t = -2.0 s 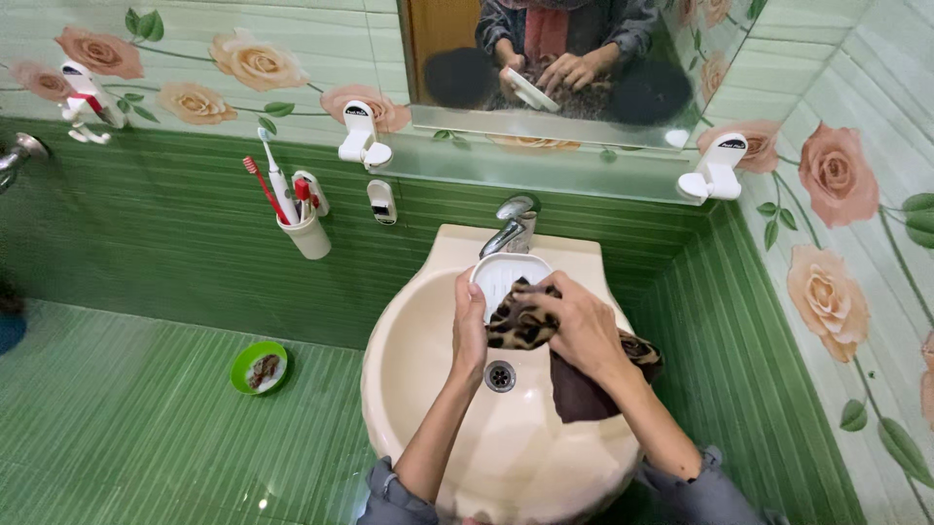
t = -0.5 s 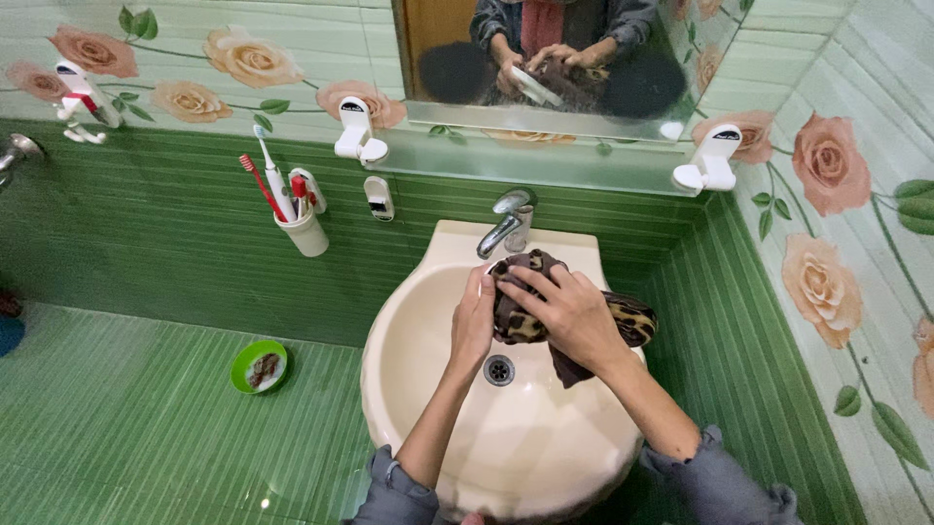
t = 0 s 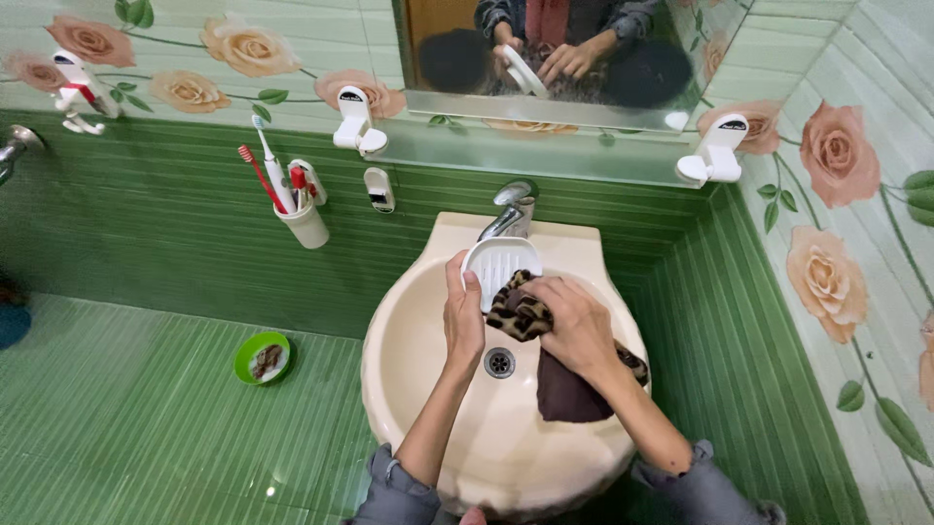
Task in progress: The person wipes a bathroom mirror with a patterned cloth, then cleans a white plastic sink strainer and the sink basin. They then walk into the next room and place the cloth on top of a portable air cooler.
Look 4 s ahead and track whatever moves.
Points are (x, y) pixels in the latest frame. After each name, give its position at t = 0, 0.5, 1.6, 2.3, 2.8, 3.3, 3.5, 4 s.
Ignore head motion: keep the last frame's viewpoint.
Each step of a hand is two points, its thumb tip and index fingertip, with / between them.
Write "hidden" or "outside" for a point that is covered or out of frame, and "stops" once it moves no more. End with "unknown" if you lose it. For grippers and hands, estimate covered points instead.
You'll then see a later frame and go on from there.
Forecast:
white plastic slotted strainer dish: (501, 268) (508, 270) (515, 280) (509, 301) (509, 297) (521, 297) (512, 290) (516, 291)
brown leopard-print cloth: (562, 344) (548, 350) (571, 351) (600, 330) (572, 320) (572, 315) (573, 308) (575, 300)
left hand: (466, 268)/(469, 253) (479, 276)/(482, 260) (486, 281)/(464, 255) (494, 299)/(483, 305) (507, 296)/(506, 299) (516, 291)/(512, 294) stops
right hand: (548, 324)/(527, 287) (536, 314)/(537, 288) (546, 331)/(549, 292) (595, 296)/(596, 273) (566, 322)/(534, 279) (581, 300)/(557, 260) (565, 317)/(529, 276) (577, 299)/(540, 253)

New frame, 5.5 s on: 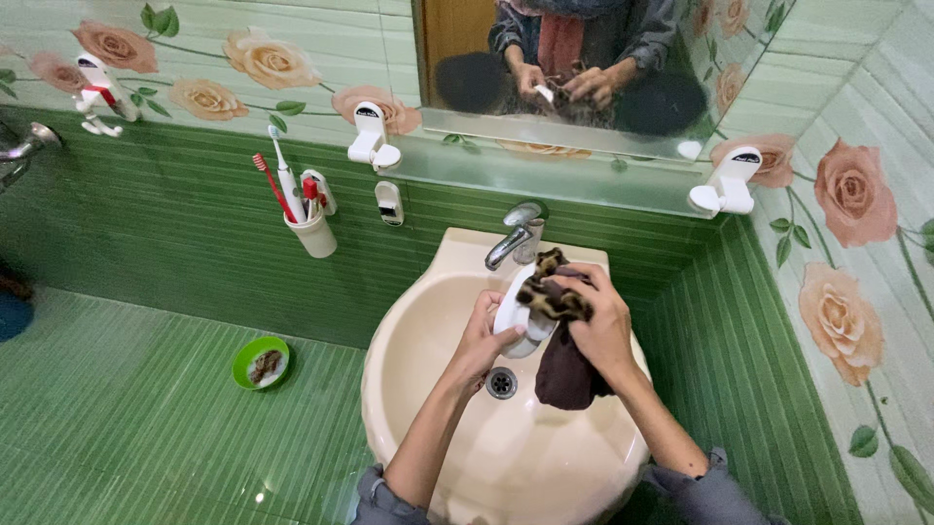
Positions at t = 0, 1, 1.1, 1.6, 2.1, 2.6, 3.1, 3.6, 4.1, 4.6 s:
white plastic slotted strainer dish: (518, 312) (519, 306) (527, 323) (510, 331) (508, 335) (523, 304) (507, 298) stops
brown leopard-print cloth: (566, 328) (586, 336) (581, 339) (552, 322) (541, 322) (587, 336) (554, 320) (560, 328) (556, 329) (588, 329)
left hand: (523, 326)/(509, 305) (518, 336)/(506, 280) (527, 331)/(524, 292) (514, 322)/(512, 273) (507, 326)/(507, 276) (519, 322)/(514, 283) (511, 329)/(512, 275) (511, 320)/(504, 274) (508, 322)/(501, 275) (498, 322)/(492, 275)
right hand: (575, 313)/(551, 277) (561, 303)/(558, 278) (557, 304)/(555, 276) (536, 327)/(505, 290) (541, 328)/(504, 285) (556, 301)/(556, 277) (549, 311)/(532, 280) (552, 298)/(540, 263) (544, 296)/(537, 268) (552, 298)/(555, 261)

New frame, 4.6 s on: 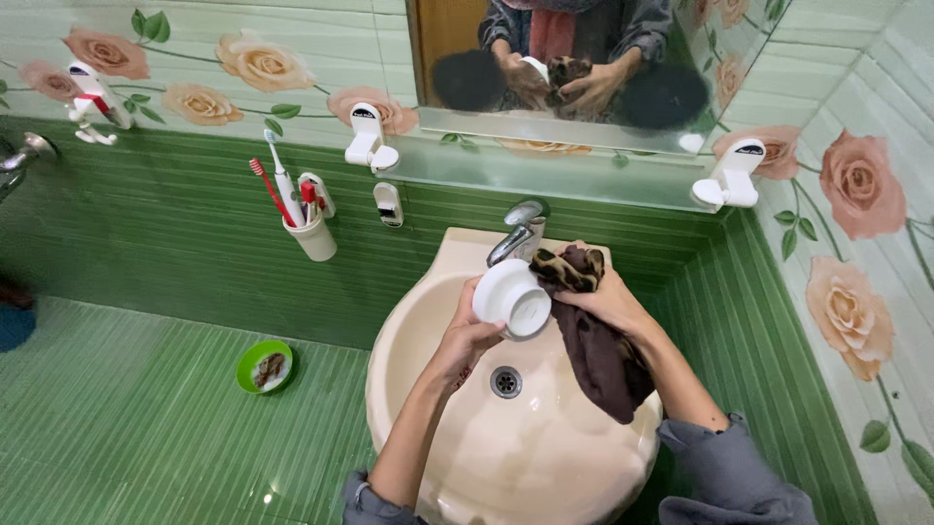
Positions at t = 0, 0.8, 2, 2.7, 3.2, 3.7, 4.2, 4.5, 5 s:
white plastic slotted strainer dish: (512, 299) (504, 309) (502, 284) (513, 302) (493, 299) (493, 295) (509, 303) (515, 306) (504, 292)
brown leopard-print cloth: (594, 328) (575, 326) (563, 358) (599, 313) (556, 320) (553, 315) (590, 330) (596, 324) (560, 306)
left hand: (503, 323)/(496, 275) (491, 297)/(482, 301) (499, 291)/(486, 288) (493, 305)/(479, 300) (507, 308)/(492, 299) (500, 308)/(490, 296) (500, 316)/(484, 306) (506, 323)/(495, 305) (496, 300)/(494, 273)
right hand: (556, 297)/(559, 260) (552, 300)/(552, 242) (551, 303)/(538, 302) (595, 275)/(599, 253) (535, 323)/(523, 288) (544, 316)/(528, 276) (564, 296)/(568, 275) (555, 296)/(559, 249) (550, 282)/(555, 246)

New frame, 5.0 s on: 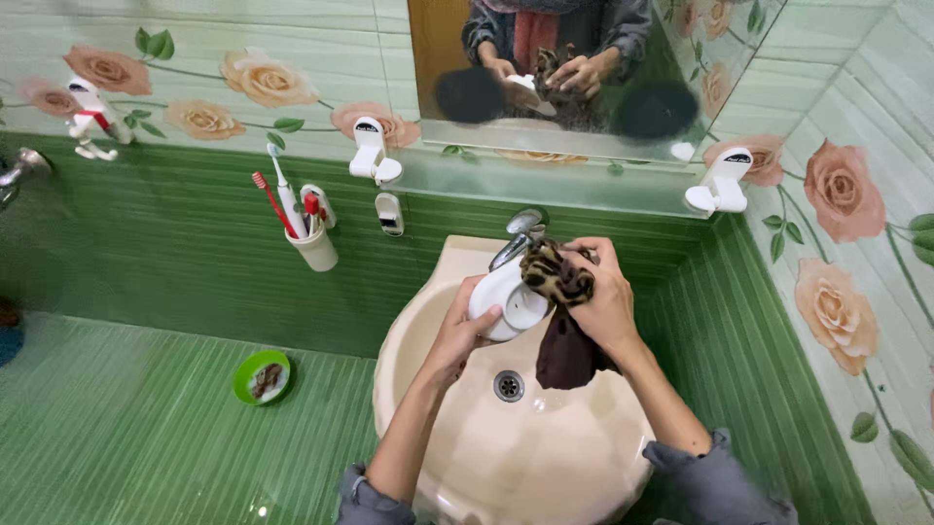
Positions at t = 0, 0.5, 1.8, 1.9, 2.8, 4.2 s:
white plastic slotted strainer dish: (509, 299) (492, 275) (506, 261) (507, 258) (504, 275) (501, 260)
brown leopard-print cloth: (565, 311) (550, 326) (545, 344) (552, 335) (574, 295) (573, 324)
left hand: (502, 307)/(498, 280) (478, 284)/(472, 268) (501, 276)/(499, 258) (502, 272)/(494, 254) (500, 285)/(516, 290) (514, 279)/(513, 261)
right hand: (554, 288)/(559, 254) (535, 323)/(530, 283) (527, 298)/(536, 282) (539, 290)/(546, 272) (618, 266)/(597, 262) (569, 312)/(579, 279)

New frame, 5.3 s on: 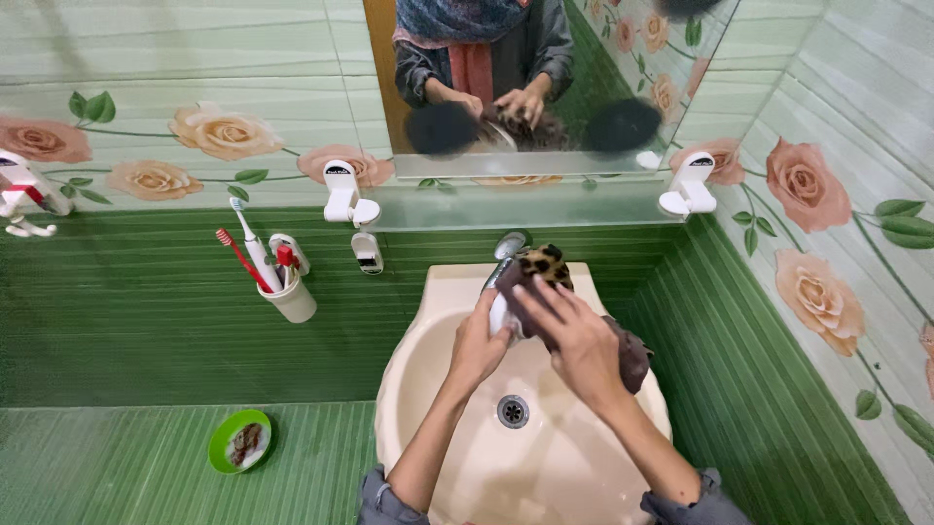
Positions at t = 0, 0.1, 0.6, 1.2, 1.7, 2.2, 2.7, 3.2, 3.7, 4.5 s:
white plastic slotted strainer dish: (502, 314) (495, 316) (500, 319) (516, 309) (524, 321) (510, 334) (511, 316) (505, 322) (509, 330) (499, 349)
brown leopard-print cloth: (562, 309) (561, 310) (559, 311) (580, 348) (594, 358) (566, 330) (571, 340) (561, 336) (571, 353) (548, 327)
left hand: (509, 324)/(497, 288) (505, 326)/(497, 291) (512, 328)/(502, 295) (507, 334)/(500, 309) (515, 342)/(511, 331) (515, 336)/(508, 299) (508, 331)/(501, 296) (505, 334)/(498, 298) (509, 348)/(500, 293) (498, 339)/(489, 285)
right hand: (548, 335)/(520, 289) (553, 341)/(503, 300) (547, 338)/(509, 294) (557, 321)/(560, 260) (560, 322)/(555, 282) (560, 339)/(528, 302) (574, 317)/(550, 288) (559, 320)/(537, 291) (546, 326)/(531, 290) (536, 345)/(483, 303)

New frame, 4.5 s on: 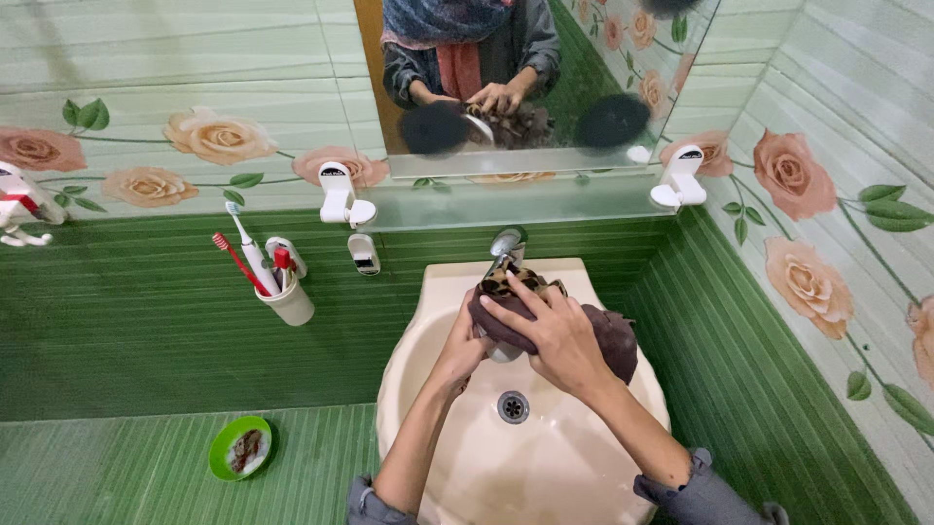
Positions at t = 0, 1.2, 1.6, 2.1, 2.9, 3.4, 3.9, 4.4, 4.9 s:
white plastic slotted strainer dish: (501, 344) (494, 317) (503, 318) (498, 291) (507, 317) stops
brown leopard-print cloth: (549, 321) (567, 319) (583, 328) (564, 317) (585, 364) (580, 347) (571, 340) (583, 355) (572, 330)
left hand: (499, 335)/(489, 282) (489, 310)/(496, 296) (496, 314)/(497, 298) (494, 299)/(495, 288) (490, 316)/(491, 303) (509, 324)/(507, 298) (500, 322)/(500, 304) (500, 330)/(504, 304) (486, 307)/(495, 304)
right hand: (537, 339)/(484, 299) (547, 341)/(512, 307) (565, 322)/(533, 292) (538, 343)/(502, 318) (541, 320)/(543, 274) (552, 311)/(536, 269) (553, 315)/(525, 271) (544, 306)/(550, 263) (551, 312)/(523, 276)

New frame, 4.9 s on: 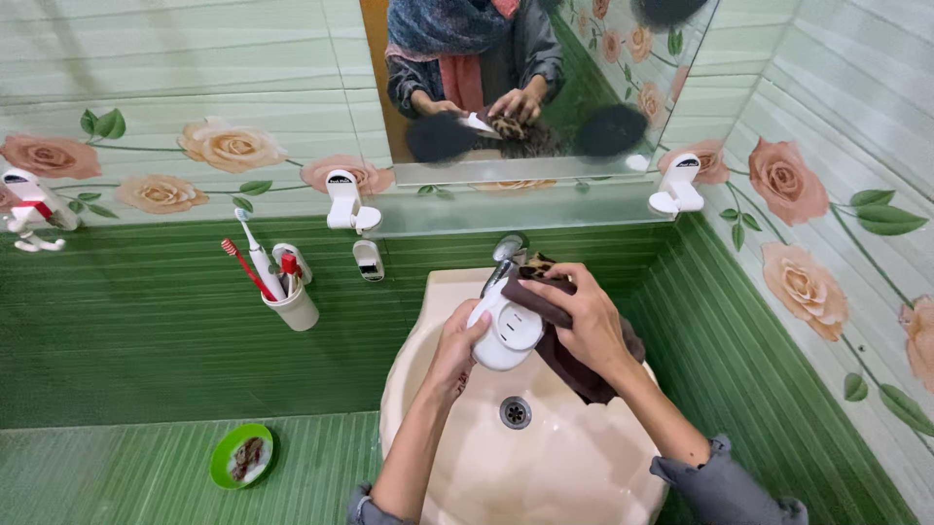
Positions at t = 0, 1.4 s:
white plastic slotted strainer dish: (508, 324) (497, 287)
brown leopard-print cloth: (574, 332) (548, 391)
left hand: (488, 312)/(497, 308) (492, 299)/(486, 287)
right hand: (552, 315)/(525, 280) (531, 326)/(521, 312)

